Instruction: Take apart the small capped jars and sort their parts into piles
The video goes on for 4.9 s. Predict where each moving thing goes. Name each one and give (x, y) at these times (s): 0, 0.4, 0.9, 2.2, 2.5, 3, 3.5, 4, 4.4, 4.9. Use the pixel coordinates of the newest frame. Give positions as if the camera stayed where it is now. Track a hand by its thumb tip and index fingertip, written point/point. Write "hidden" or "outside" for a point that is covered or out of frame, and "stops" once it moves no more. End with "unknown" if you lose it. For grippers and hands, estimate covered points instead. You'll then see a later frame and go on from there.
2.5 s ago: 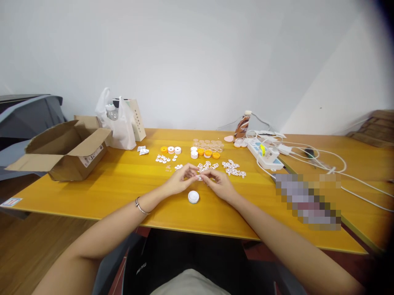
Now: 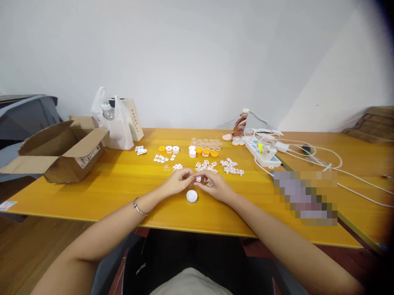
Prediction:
white round jar cap: (191, 196) (191, 196) (192, 196) (224, 153) (217, 150) stops
white lattice piece: (199, 179) (224, 163) (231, 165) hidden hidden hidden hidden hidden hidden hidden
left hand: (197, 176)/(194, 181) (196, 177)/(197, 182) (191, 205)/(195, 193) (195, 204)/(197, 193) (195, 204)/(197, 193) (194, 205)/(197, 193) (191, 205)/(196, 192) (195, 197)/(194, 195) (191, 198)/(191, 194) (194, 196)/(192, 193)
right hand: (196, 184)/(194, 177) (224, 160)/(227, 163) (230, 165)/(233, 166) (223, 154)/(225, 149) (216, 152)/(218, 145) (211, 154)/(212, 151) (195, 203)/(197, 190) (194, 202)/(198, 192) stops

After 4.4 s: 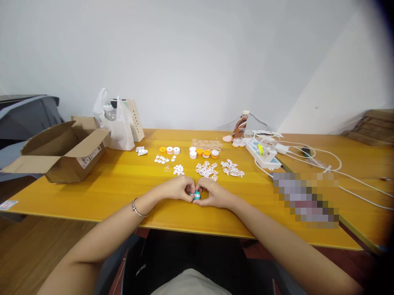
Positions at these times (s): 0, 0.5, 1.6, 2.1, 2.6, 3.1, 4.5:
left hand: (192, 199)/(192, 195) (194, 197)/(192, 194) (181, 167)/(182, 168) (198, 199)/(197, 196) (199, 199)/(197, 197) (177, 165)/(176, 168) (196, 193)/(191, 193)

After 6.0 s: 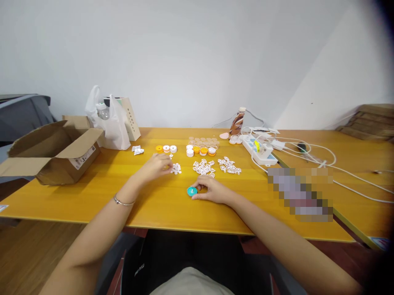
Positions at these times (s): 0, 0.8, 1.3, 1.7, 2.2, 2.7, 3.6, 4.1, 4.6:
teal plastic disc: (192, 192) (193, 191) (195, 185) (153, 146) (155, 150) stops
small white disc: hidden hidden (193, 192) (193, 192) (193, 192) (193, 192) hidden hidden (164, 159)
white round jar cap: hidden hidden hidden hidden hidden hidden hidden (225, 138) (184, 192)
small clear plastic jar: hidden hidden hidden hidden hidden hidden hidden (225, 136) (186, 186)
left hand: (173, 168)/(171, 170) (180, 175)/(183, 175) (190, 189)/(193, 190) (150, 146)/(151, 148) (153, 149)/(154, 151) (194, 194)/(201, 190) (194, 196)/(197, 199) (187, 177)/(192, 178) (163, 159)/(165, 153)
right hand: (193, 199)/(193, 191) (194, 198)/(193, 189) (194, 192)/(194, 182) (197, 181)/(195, 172) (199, 178)/(197, 172) (215, 161)/(214, 159) (232, 142)/(230, 138) (225, 139)/(224, 133) (186, 194)/(181, 184)

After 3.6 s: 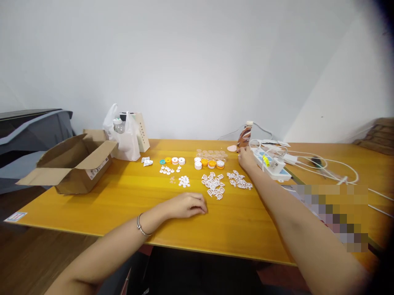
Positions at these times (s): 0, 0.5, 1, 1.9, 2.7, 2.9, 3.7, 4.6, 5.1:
white round jar cap: hidden (233, 151) (194, 207) (199, 203) stops
small clear plastic jar: hidden (233, 149) (196, 202) (204, 199) (200, 201) (202, 201) stops
left hand: (204, 212)/(207, 215) (197, 191)/(201, 192) (171, 171)/(174, 165) (205, 214)/(198, 200) (200, 213)/(199, 204) (203, 216)/(200, 205) stops
right hand: (240, 155)/(238, 151) (233, 152)/(232, 147) (196, 210)/(191, 199) (195, 199)/(203, 195) (199, 212)/(195, 190) (195, 205)/(197, 192) (197, 204)/(197, 192) (196, 207)/(199, 199) (197, 211)/(197, 197)

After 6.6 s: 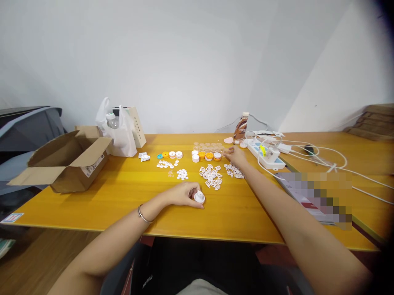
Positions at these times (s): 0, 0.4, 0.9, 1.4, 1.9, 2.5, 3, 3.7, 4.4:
left hand: (203, 209)/(199, 197) (203, 209)/(199, 197) (204, 209)/(198, 197) (205, 210)/(199, 198) (200, 188)/(201, 181) (201, 175)/(205, 172) (200, 176)/(199, 177) (200, 177)/(205, 172) (202, 180)/(206, 176)
right hand: (225, 154)/(229, 150) (228, 151)/(231, 148) (197, 201)/(199, 197) (199, 175)/(201, 177) (203, 174)/(202, 174) (205, 173)/(207, 170) (203, 175)/(202, 170) (204, 176)/(199, 172) (205, 177)/(199, 176)

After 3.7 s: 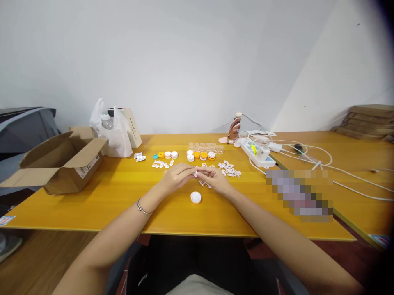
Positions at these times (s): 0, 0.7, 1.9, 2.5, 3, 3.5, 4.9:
white lattice piece: (196, 173) (198, 175) (199, 175) (202, 175) (199, 174) (206, 171) hidden
small white plastic insert: hidden hidden hidden (201, 178) (197, 179) (190, 168) (198, 176)
left hand: (193, 176)/(198, 171) (195, 179)/(199, 175) (195, 179)/(200, 173) (197, 183)/(202, 172) (194, 183)/(197, 174) (190, 171)/(194, 164) (197, 173)/(198, 177)
right hand: (197, 175)/(193, 171) (198, 176)/(192, 175) (199, 176)/(195, 175) (201, 173)/(201, 175) (198, 174)/(202, 178) (208, 170)/(206, 171) (200, 174)/(202, 178)

